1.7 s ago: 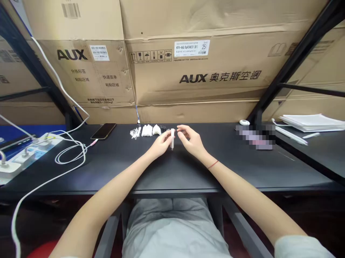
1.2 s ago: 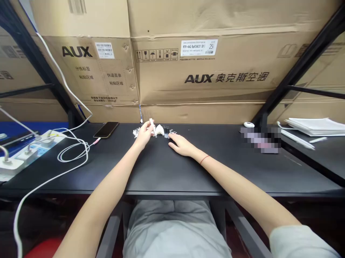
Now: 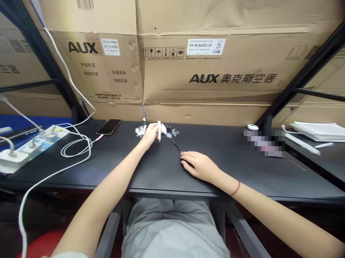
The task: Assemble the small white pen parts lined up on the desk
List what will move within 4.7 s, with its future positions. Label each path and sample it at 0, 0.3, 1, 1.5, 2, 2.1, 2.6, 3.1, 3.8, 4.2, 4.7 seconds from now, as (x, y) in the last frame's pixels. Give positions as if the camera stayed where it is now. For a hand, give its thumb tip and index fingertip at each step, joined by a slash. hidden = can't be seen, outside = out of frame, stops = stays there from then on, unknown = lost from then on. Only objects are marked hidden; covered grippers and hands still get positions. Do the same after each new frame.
white pen barrel: (159, 131) (161, 131) (176, 140) (175, 140) (162, 139) (162, 139) (162, 139) (164, 140) (165, 139) (155, 130) (153, 130)
black ink refill: (177, 147) (174, 150) (189, 116) (178, 123) (164, 123) (163, 123) (166, 124) (170, 130) (171, 131) (158, 119) (156, 119)
left hand: (159, 127)/(162, 126) (161, 126)/(164, 126) (181, 131)/(182, 137) (179, 131)/(180, 135) (166, 123)/(168, 128) (165, 123)/(168, 127) (167, 125)/(170, 129) (171, 130)/(174, 135) (173, 131)/(174, 136) (158, 122)/(162, 125) (156, 121)/(159, 124)
right hand: (183, 161)/(178, 159) (183, 154)/(179, 156) (184, 120)/(185, 120) (175, 124)/(177, 127) (184, 133)/(178, 131) (184, 134)/(176, 132) (183, 135)/(179, 137) (178, 116)/(179, 119) (173, 122)/(175, 125) (164, 132)/(165, 123) (160, 134)/(159, 123)

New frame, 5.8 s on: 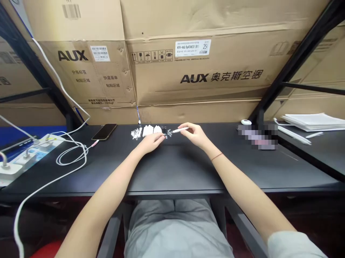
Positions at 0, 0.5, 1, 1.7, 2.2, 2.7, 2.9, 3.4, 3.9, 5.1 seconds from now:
white pen barrel: hidden hidden (162, 138) (164, 137) (163, 136) (164, 136) (163, 135) (169, 134) (224, 133) hidden
white pen front section: (180, 130) (180, 131) (175, 133) (175, 136) (174, 136) (173, 135) (172, 135) (177, 135) (218, 126) hidden
left hand: (164, 137)/(167, 140) (165, 138)/(167, 141) (166, 140)/(166, 140) (166, 139)/(166, 138) (165, 138)/(165, 137) (165, 136)/(165, 135) (165, 136)/(165, 135) (166, 134)/(168, 133) (169, 144)/(170, 147) (168, 145)/(169, 147)
right hand: (181, 131)/(179, 131) (180, 132)/(178, 132) (175, 135)/(176, 134) (174, 138)/(175, 136) (174, 137)/(176, 139) (175, 135)/(176, 140) (174, 136)/(174, 139) (177, 134)/(176, 138) (222, 133)/(224, 135) unknown

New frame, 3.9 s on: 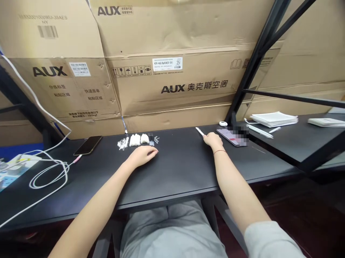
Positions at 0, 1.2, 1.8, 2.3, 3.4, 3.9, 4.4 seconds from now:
left hand: (156, 152)/(158, 154) (155, 153)/(156, 155) (152, 151)/(154, 153) (117, 146)/(117, 147) (138, 152)/(135, 156) (131, 146)/(129, 150) (121, 151)/(120, 152)

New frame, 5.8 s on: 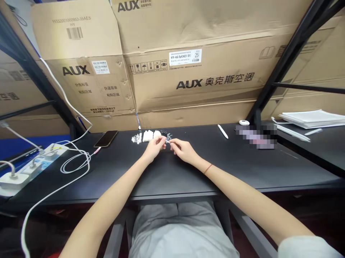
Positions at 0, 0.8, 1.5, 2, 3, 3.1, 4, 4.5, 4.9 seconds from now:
small white pen clicker: (167, 142) (170, 142) (171, 142) (171, 142) (169, 145) (170, 144) (176, 137) (175, 137) (179, 132)
left hand: (168, 138)/(166, 141) (171, 143)/(168, 144) (172, 142)/(165, 131) (171, 143)/(166, 134) (140, 143)/(142, 130) (141, 143)/(143, 131) (175, 148)/(176, 135) (173, 142)/(172, 134) (176, 143)/(176, 140)
right hand: (172, 145)/(168, 145) (171, 143)/(169, 143) (170, 144)/(171, 145) (170, 145)/(168, 143) (170, 148)/(169, 147) (170, 148)/(169, 146) (173, 139)/(177, 136) (173, 138)/(176, 136) (178, 133)/(182, 132)

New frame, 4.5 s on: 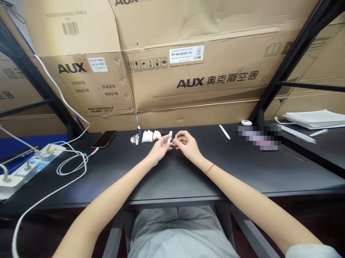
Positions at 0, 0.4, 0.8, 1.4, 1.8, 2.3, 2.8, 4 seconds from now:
small white pen clicker: (175, 138) (180, 133) (177, 136) (176, 137) hidden hidden hidden hidden
white pen barrel: (169, 139) (172, 143) (175, 146) (176, 147) (176, 148) (159, 137) (158, 142) (156, 141)
left hand: (173, 143)/(173, 135) (177, 145)/(176, 141) (177, 147)/(178, 144) (177, 148)/(178, 144) (179, 146)/(178, 143) (162, 137)/(161, 135) (160, 144)/(159, 144) (157, 140)/(156, 130)
right hand: (173, 140)/(177, 137) (179, 135)/(182, 133) (177, 136)/(180, 135) (177, 138)/(177, 141) (175, 140)/(173, 139) (175, 143)/(172, 141) (170, 150)/(167, 145) (170, 163)/(166, 155)

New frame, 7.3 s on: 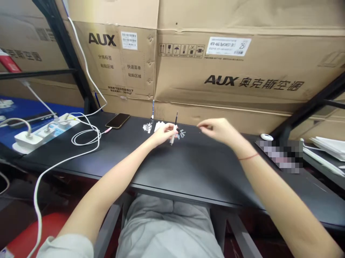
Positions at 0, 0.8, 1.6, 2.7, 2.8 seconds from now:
white pen barrel: (173, 135) (171, 135) (177, 136) (163, 128) (162, 128)
black ink refill: (176, 120) (175, 119) (186, 130) (165, 114) (165, 114)
left hand: (180, 131)/(177, 130) (175, 129)/(177, 123) (185, 132)/(184, 137) (166, 115)/(167, 121) (165, 115)/(167, 121)

